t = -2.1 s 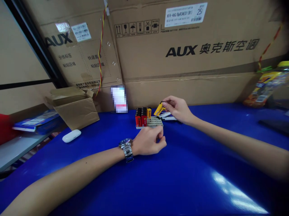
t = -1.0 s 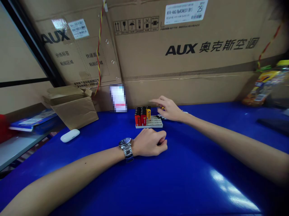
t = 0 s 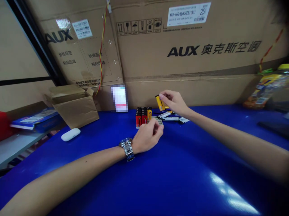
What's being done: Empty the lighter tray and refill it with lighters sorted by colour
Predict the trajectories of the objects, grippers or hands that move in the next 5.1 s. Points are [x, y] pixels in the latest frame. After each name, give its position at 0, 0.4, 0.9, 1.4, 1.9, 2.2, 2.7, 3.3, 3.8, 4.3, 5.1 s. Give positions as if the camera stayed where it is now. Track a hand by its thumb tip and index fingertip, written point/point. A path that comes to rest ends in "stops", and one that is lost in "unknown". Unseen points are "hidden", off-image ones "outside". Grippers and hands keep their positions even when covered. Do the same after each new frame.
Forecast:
yellow lighter: [160, 103] [158, 123] [156, 121] [155, 128] [156, 129] [156, 128] [158, 126] [153, 115] stops
yellow lighter: [166, 107] [166, 107] [166, 107] [166, 107] [166, 107] [166, 107] [166, 107] [166, 107] [166, 107] [168, 107] [163, 123]
left hand: [163, 127]/[159, 129] [162, 124]/[159, 126] [160, 121]/[157, 131] [161, 128]/[156, 134] [161, 130]/[156, 135] [162, 130]/[156, 135] [165, 131]/[159, 121] [167, 141]/[157, 144] [166, 141]/[158, 146] [166, 142]/[158, 146] [165, 129]/[164, 122]
right hand: [160, 97]/[159, 99] [162, 118]/[160, 120] [161, 120]/[159, 124] [160, 122]/[160, 127] [160, 123]/[159, 128] [161, 121]/[160, 125] [162, 120]/[162, 122] [156, 110]/[156, 111] [166, 99]/[163, 100] [166, 109]/[166, 110] [162, 120]/[164, 117]

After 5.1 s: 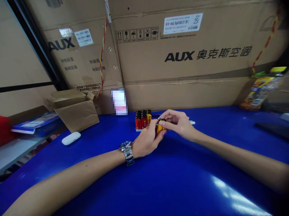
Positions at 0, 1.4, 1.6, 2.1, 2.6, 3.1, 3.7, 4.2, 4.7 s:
yellow lighter: [160, 125] [157, 133] [157, 133] [157, 132] [156, 131] [163, 113] [150, 120] stops
left hand: [164, 131]/[162, 124] [164, 135]/[158, 132] [162, 136]/[158, 130] [162, 135]/[157, 127] [161, 138]/[158, 123] [161, 136]/[154, 138] [163, 144]/[156, 147] stops
right hand: [160, 122]/[162, 120] [160, 127]/[159, 132] [159, 128]/[159, 132] [161, 126]/[160, 130] [157, 131]/[157, 128] [166, 108]/[167, 106] [149, 116]/[151, 115] [165, 106]/[163, 109] [170, 116]/[167, 115]

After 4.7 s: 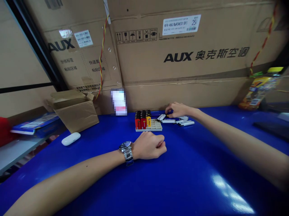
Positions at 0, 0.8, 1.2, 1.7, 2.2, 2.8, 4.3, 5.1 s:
yellow lighter: [170, 114] [159, 124] [154, 125] [154, 131] [154, 131] [157, 129] [149, 123] [149, 123]
left hand: [163, 144]/[156, 148] [164, 131]/[161, 125] [159, 126]/[156, 130] [160, 133]/[154, 137] [160, 133]/[154, 137] [164, 133]/[160, 123] [166, 145]/[158, 151] [166, 145]/[158, 151]
right hand: [169, 116]/[167, 115] [159, 119]/[159, 116] [161, 121]/[161, 125] [159, 126]/[160, 131] [159, 127]/[159, 131] [161, 126]/[159, 126] [149, 117]/[150, 118] [155, 115]/[154, 115]

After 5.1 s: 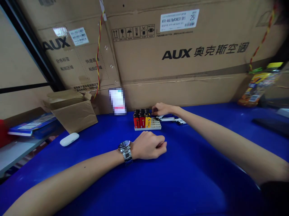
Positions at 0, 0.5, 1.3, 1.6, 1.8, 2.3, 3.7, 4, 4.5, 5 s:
dark blue lighter: [154, 112] [155, 103] [166, 121] [166, 122] [165, 122] [167, 121] [151, 113] stops
white lighter: [160, 117] [160, 117] hidden hidden hidden hidden hidden hidden [163, 114] [161, 108]
right hand: [154, 114]/[153, 114] [154, 103]/[154, 102] [165, 114]/[164, 125] [163, 113]/[164, 125] [164, 115]/[164, 125] [166, 114]/[165, 124] [150, 110]/[150, 112] [152, 109]/[152, 113] [164, 116]/[157, 116] [162, 110]/[162, 112]

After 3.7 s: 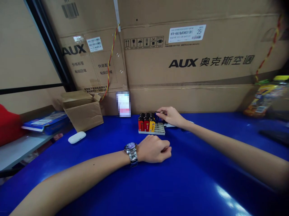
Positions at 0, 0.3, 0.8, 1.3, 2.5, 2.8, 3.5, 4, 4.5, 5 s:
white lighter: hidden hidden [169, 119] [168, 113] [166, 117] stops
dark blue lighter: hidden hidden hidden hidden [171, 111] [172, 121] [175, 124] [172, 124] [159, 118] [157, 120]
right hand: [156, 114]/[156, 116] [158, 113]/[158, 118] [170, 121]/[162, 120] [168, 115]/[167, 117] [167, 111]/[168, 108] [169, 114]/[166, 119] [173, 117]/[175, 129] [171, 114]/[170, 127] [158, 117]/[156, 118] [161, 114]/[160, 113]

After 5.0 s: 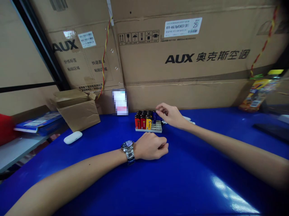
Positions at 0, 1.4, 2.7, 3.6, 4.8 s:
dark blue lighter: hidden [169, 114] [172, 121] [154, 119] [154, 119]
right hand: [158, 111]/[157, 110] [168, 108]/[165, 112] [170, 114]/[169, 120] [153, 114]/[154, 115] [166, 111]/[169, 111]

